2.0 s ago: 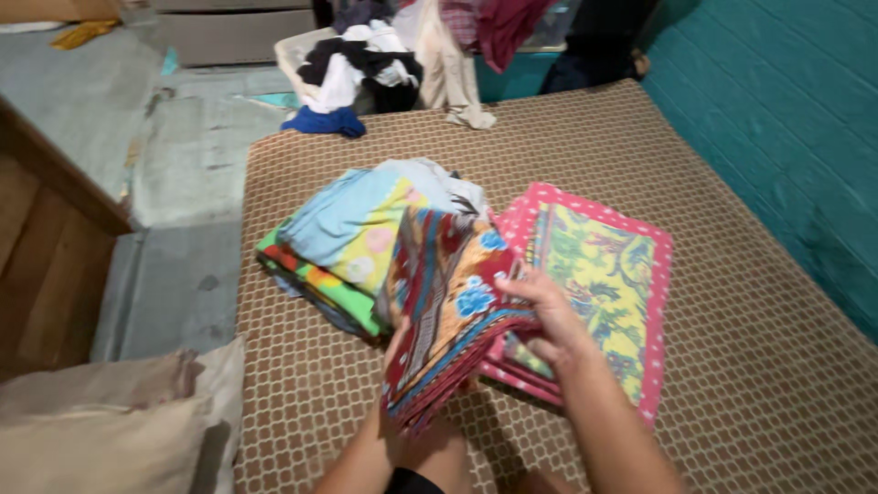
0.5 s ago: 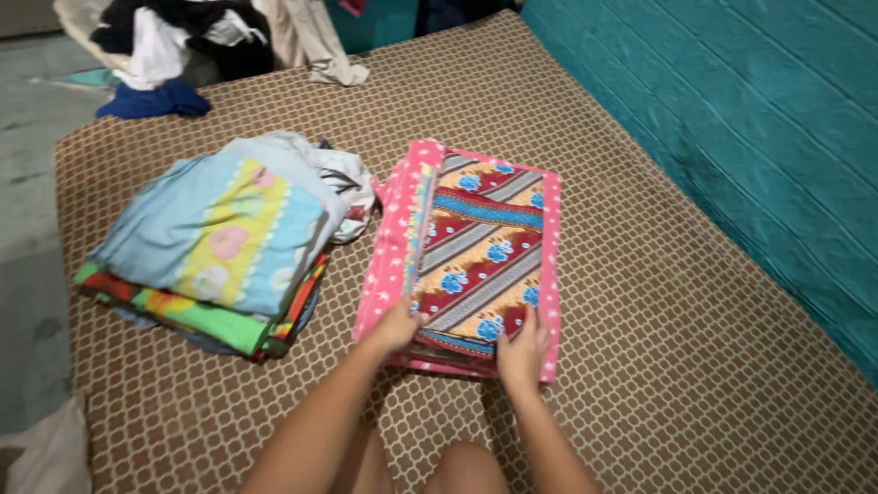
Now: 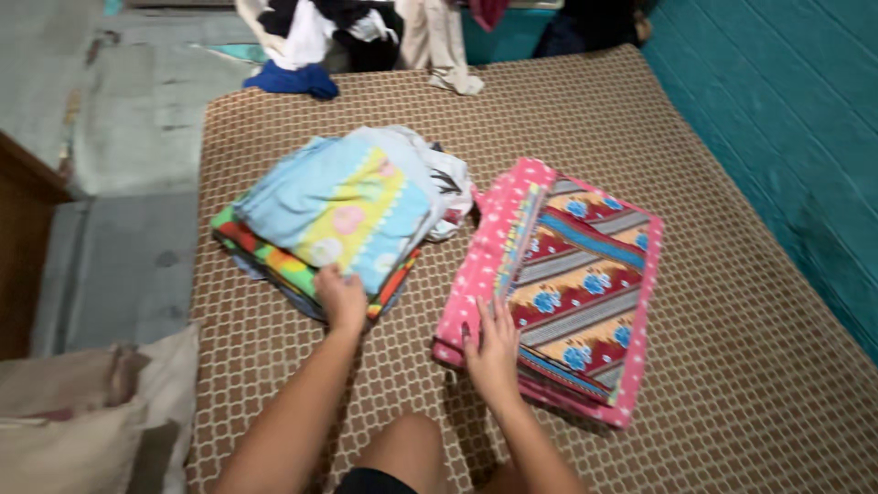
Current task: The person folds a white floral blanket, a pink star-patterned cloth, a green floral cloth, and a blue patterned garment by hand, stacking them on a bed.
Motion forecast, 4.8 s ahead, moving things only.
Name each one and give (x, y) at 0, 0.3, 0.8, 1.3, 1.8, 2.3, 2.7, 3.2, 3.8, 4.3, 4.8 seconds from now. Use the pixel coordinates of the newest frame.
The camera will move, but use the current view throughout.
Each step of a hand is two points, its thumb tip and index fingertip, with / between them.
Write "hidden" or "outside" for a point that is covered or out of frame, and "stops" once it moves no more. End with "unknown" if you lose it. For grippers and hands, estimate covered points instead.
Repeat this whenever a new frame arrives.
light blue cloth with yellow band: (340, 213) (347, 207) (338, 200) (362, 216) (484, 278) (538, 379) (571, 398) (863, 73) (566, 322) (579, 296) (567, 265)
left hand: (355, 273)/(340, 268) (354, 262)/(355, 269) (339, 236)/(336, 245) (399, 228)/(407, 222) (457, 233)/(469, 234) (548, 305)/(595, 309) (575, 202)/(598, 207) (771, 9)/outside (499, 404)/(503, 393) (553, 234)/(562, 215) (551, 264)/(549, 231)
right hand: (468, 338)/(482, 299) (451, 337)/(461, 296) (450, 340)/(461, 301) (487, 305)/(455, 309) (540, 320)/(516, 311) (662, 331)/(594, 278) (719, 335)/(639, 266) outside (618, 437)/(609, 413) (666, 309)/(676, 289) (570, 292)/(596, 268)

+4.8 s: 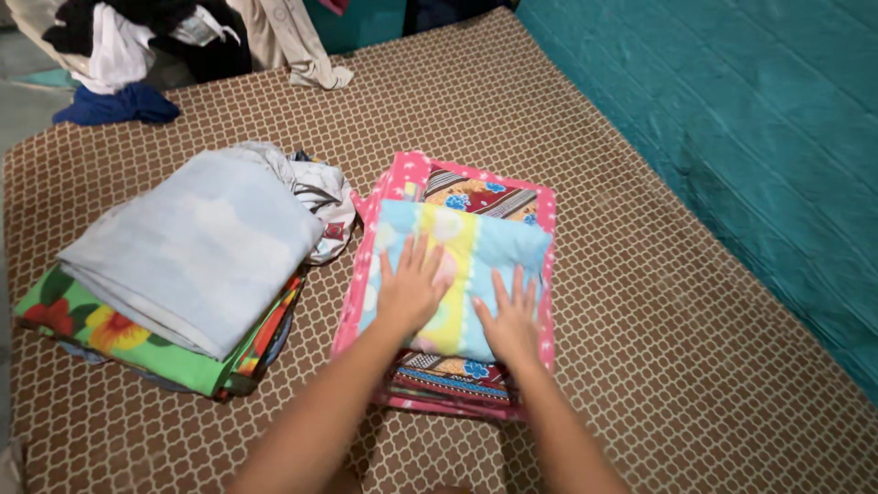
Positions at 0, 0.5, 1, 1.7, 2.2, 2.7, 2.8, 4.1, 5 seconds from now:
light blue cloth with yellow band: (460, 279) (455, 289) (438, 316) (442, 265) (474, 273) (494, 277) stops
pale blue cloud-print cloth: (195, 250) (195, 250) (195, 250) (195, 250) (195, 250) (195, 250) (195, 250) (223, 257) (204, 324)
left hand: (447, 279)/(437, 243) (398, 276)/(384, 265) (388, 339)/(393, 328) (425, 288)/(392, 234) (474, 295)/(458, 248) (481, 262)/(477, 224) (481, 257)/(481, 220) (217, 324)/(210, 330) (221, 340)/(233, 326)
right hand: (474, 302)/(495, 270) (483, 343)/(518, 316) (474, 346)/(457, 339) (479, 257)/(467, 256) (515, 290)/(545, 261) (471, 301)/(490, 265) (461, 308)/(481, 272) (334, 396)/(340, 339) (366, 330)/(341, 340)

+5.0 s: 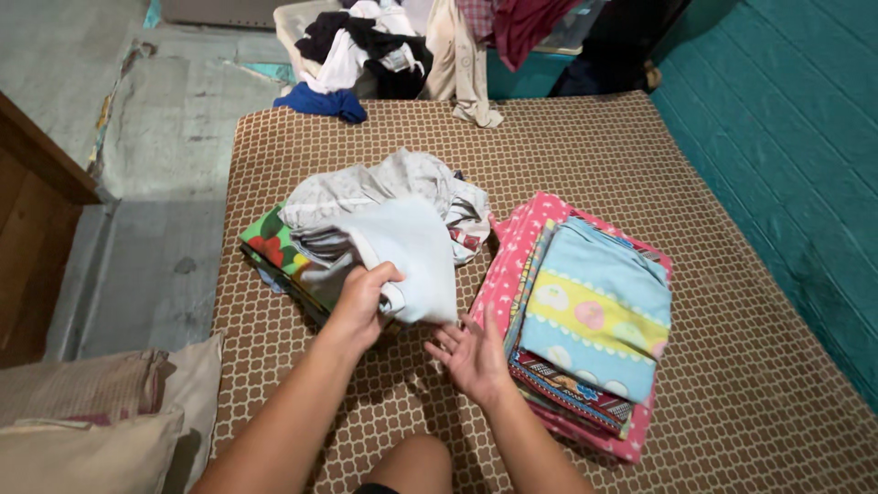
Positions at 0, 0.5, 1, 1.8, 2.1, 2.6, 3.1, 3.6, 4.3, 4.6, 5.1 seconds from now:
pale blue cloud-print cloth: (391, 258) (499, 299) (664, 201) (589, 311) (597, 303) (618, 300) stops
green floral cloth: (281, 250) (281, 250) (281, 250) (281, 250) (281, 250) (281, 250) (362, 264) (363, 256) (361, 301) (368, 299) (368, 287)
left hand: (399, 273)/(405, 267) (432, 231)/(457, 233) (599, 167)/(614, 164) (504, 328)/(508, 307) (491, 322)/(489, 316) (363, 303)/(351, 309) (379, 289)/(331, 301) (380, 266)/(379, 266) (341, 329)/(340, 333) (307, 272)/(281, 277) (318, 248)/(300, 250)
right hand: (489, 306)/(456, 312) (583, 330)/(554, 321) (762, 242)/(739, 215) (635, 387)/(653, 365) (556, 331)/(583, 294) (472, 350)/(487, 309) (468, 355)/(479, 310) (462, 355)/(475, 310) (443, 344)/(457, 308) (438, 339)/(452, 304) (437, 341)/(448, 303)

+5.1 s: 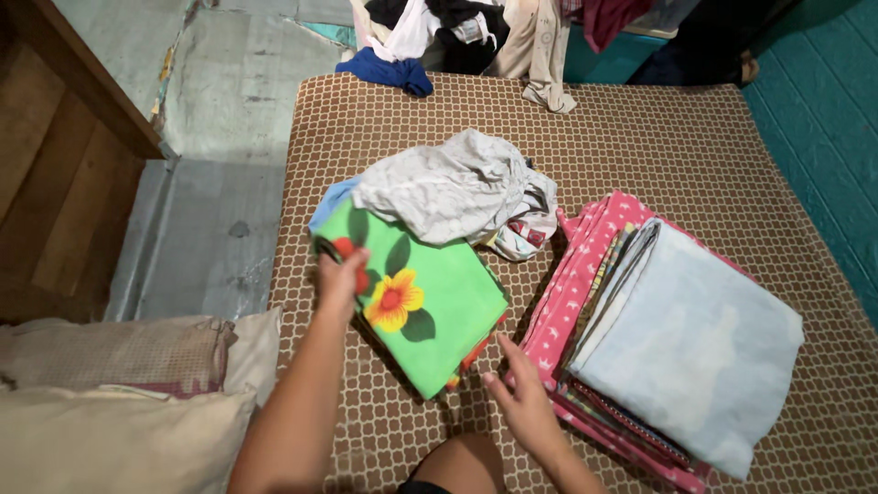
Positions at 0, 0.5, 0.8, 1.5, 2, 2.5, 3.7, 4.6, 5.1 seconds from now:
green floral cloth: (414, 299) (478, 323) (518, 388) (743, 490) (717, 364) (696, 338) stops
light grey patterned garment: (450, 189) (450, 189) (450, 189) (450, 189) (450, 189) (450, 189) (450, 189) (549, 259) (460, 275)
left hand: (367, 250)/(347, 248) (471, 326)/(462, 295) (531, 373)/(540, 337) (706, 404)/(707, 342) (714, 256)/(685, 214) (654, 291)/(641, 247) (625, 310)/(622, 269) (506, 231)/(506, 223) (445, 278)/(430, 264)
right hand: (487, 378)/(502, 335) (542, 385)/(574, 335) (585, 387)/(599, 344) (755, 476)/(755, 444) (783, 378)/(786, 368) (738, 363)/(785, 349) (620, 326)/(636, 299) (603, 333)/(616, 303) (602, 335)/(614, 306)

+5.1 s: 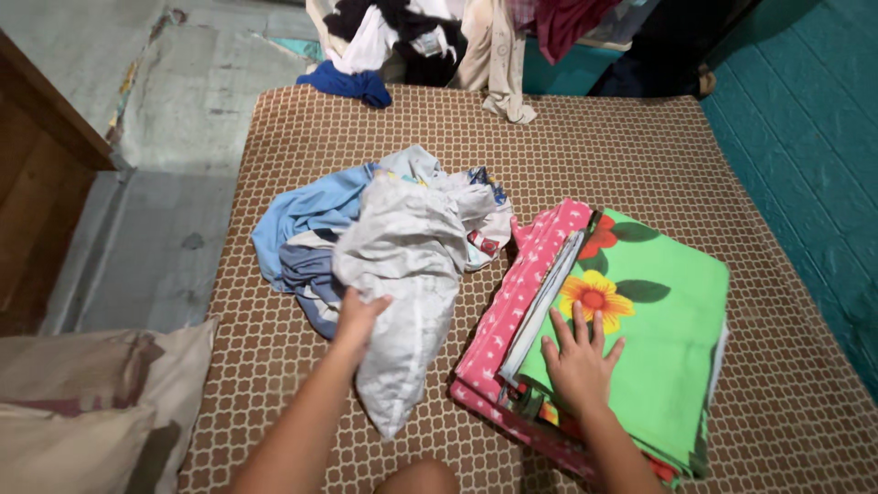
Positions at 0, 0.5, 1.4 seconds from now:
light grey patterned garment: (401, 288) (498, 378) outside
left hand: (388, 292)/(374, 280) (522, 257)/(521, 239) outside
right hand: (545, 342)/(555, 312) (457, 450)/(528, 373) outside

